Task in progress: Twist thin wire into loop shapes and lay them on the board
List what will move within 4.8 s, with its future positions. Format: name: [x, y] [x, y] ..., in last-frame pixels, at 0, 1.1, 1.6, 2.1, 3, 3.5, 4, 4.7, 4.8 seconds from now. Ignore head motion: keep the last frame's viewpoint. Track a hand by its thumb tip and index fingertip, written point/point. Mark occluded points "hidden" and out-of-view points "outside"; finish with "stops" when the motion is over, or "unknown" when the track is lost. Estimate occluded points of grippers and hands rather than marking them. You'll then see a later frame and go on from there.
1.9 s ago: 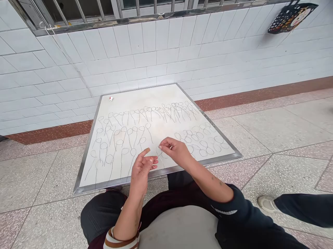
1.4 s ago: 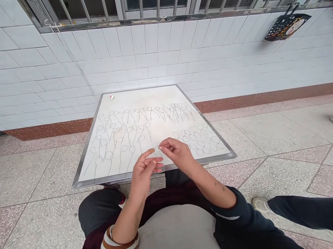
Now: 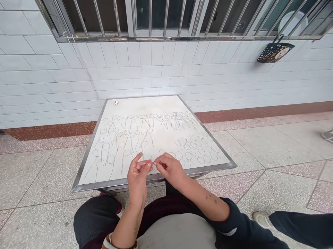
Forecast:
thin wire loop: [153, 163] [150, 166] [141, 157] [139, 160] [143, 163] [147, 165] [131, 161] [134, 170] [135, 169]
left hand: [149, 163]/[142, 154] [146, 162]/[138, 154] [141, 159]/[133, 150] [138, 159]/[130, 151] [145, 162]/[137, 154] [147, 167]/[134, 149] [133, 165]/[121, 153] [138, 172]/[128, 154] [139, 171]/[129, 155]
right hand: [157, 164]/[154, 166] [157, 166]/[157, 164] [154, 172]/[151, 172] [153, 177]/[145, 173] [149, 173]/[143, 171] [155, 175]/[151, 168] [249, 124]/[254, 120] [135, 171]/[135, 169] [135, 169]/[137, 169]

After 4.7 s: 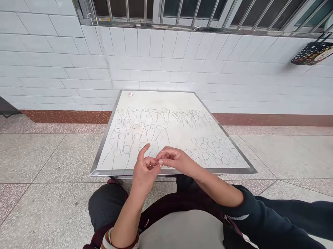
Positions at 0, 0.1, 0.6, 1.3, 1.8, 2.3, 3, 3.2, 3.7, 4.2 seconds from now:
thin wire loop: [158, 161] [159, 161] [161, 161] [164, 163] [168, 164] [170, 169] [175, 172] [175, 172] [179, 158] [175, 138]
left hand: [163, 163]/[150, 145] [164, 163]/[150, 146] [165, 162]/[152, 148] [167, 168]/[160, 152] [174, 170]/[158, 152] [176, 172]/[159, 154] [177, 182]/[166, 160] [177, 184]/[167, 162] [178, 187]/[167, 166] [173, 154]/[169, 144]
right hand: [160, 162]/[158, 161] [160, 161]/[160, 161] [163, 161]/[164, 162] [168, 163]/[169, 165] [174, 165]/[174, 165] [177, 171]/[176, 171] [179, 169]/[179, 170] [179, 169]/[180, 169] [185, 159]/[185, 160] [177, 136]/[178, 137]

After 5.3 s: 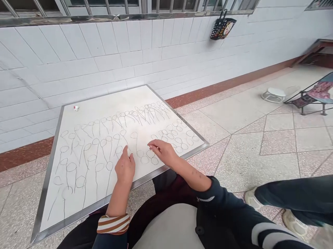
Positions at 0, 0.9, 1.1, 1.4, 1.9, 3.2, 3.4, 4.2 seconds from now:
thin wire loop: [145, 158] [143, 157] [136, 161] [132, 178] [127, 201] [134, 208] [134, 206] [130, 206]
left hand: [131, 156]/[126, 148] [128, 182]/[125, 173] [130, 182]/[121, 172] [125, 194]/[120, 178] [117, 210]/[115, 192] [126, 211]/[120, 194] stops
right hand: [155, 146]/[150, 145] [142, 154]/[142, 156] [139, 158]/[140, 159] [133, 168]/[136, 169] [129, 186]/[131, 184] [130, 193]/[132, 192] [129, 195]/[131, 193] [127, 199]/[129, 197]

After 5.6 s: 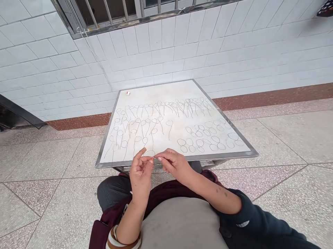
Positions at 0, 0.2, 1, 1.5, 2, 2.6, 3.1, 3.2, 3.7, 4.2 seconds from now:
thin wire loop: [153, 158] [153, 157] [156, 158] [145, 149] [145, 143] [148, 142] [151, 142] [151, 143] [152, 144] [147, 146]
left hand: [153, 160]/[146, 150] [151, 160]/[146, 149] [156, 161]/[148, 148] [142, 148]/[133, 138] [146, 144]/[137, 133] [151, 143]/[138, 133] [154, 144]/[144, 133] [154, 145]/[145, 133] [155, 145]/[147, 133] [147, 145]/[139, 132]
right hand: [160, 159]/[154, 160] [159, 159]/[154, 159] [162, 159]/[156, 157] [167, 157]/[168, 159] [159, 158]/[155, 156] [154, 156]/[153, 150] [156, 154]/[150, 151] [155, 154]/[149, 151] [156, 156]/[149, 149] [159, 165]/[150, 160]

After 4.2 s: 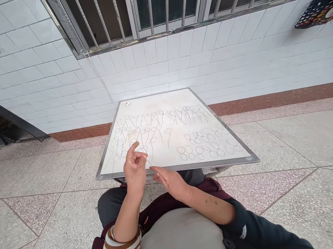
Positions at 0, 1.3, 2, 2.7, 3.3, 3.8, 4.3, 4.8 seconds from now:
thin wire loop: [146, 156] [157, 171] [158, 173] [159, 167] [163, 156] [161, 161] [162, 169] [157, 162]
left hand: [146, 155]/[138, 143] [154, 161]/[148, 148] [157, 165]/[151, 150] [159, 168]/[153, 152] [168, 186]/[164, 167] [155, 162]/[149, 150] [161, 165]/[158, 153] [157, 164]/[149, 152]
right hand: [159, 175]/[150, 170] [157, 159]/[157, 162] [159, 161]/[160, 165] [161, 158]/[162, 163] [169, 149]/[170, 154] [163, 156]/[165, 161] [161, 160]/[162, 165] [161, 161]/[157, 164]

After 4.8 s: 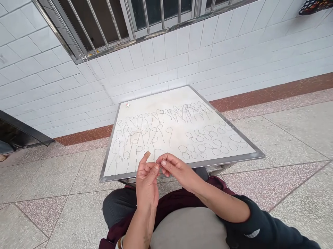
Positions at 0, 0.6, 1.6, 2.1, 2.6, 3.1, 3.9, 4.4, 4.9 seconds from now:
thin wire loop: [158, 163] [159, 166] [152, 163] [151, 162] [149, 163] [154, 162] [156, 165] [161, 164] [164, 158]
left hand: [158, 165]/[149, 153] [158, 165]/[153, 152] [151, 159]/[140, 149] [147, 158]/[137, 149] [145, 158]/[135, 150] [154, 162]/[143, 148] [158, 168]/[149, 153] [164, 173]/[156, 158] [165, 176]/[156, 164]
right hand: [162, 162]/[158, 164] [161, 164]/[161, 166] [159, 166]/[153, 166] [159, 166]/[153, 166] [160, 168]/[151, 166] [157, 161]/[154, 160] [157, 164]/[158, 166] [161, 157]/[163, 159] [168, 149]/[166, 152]

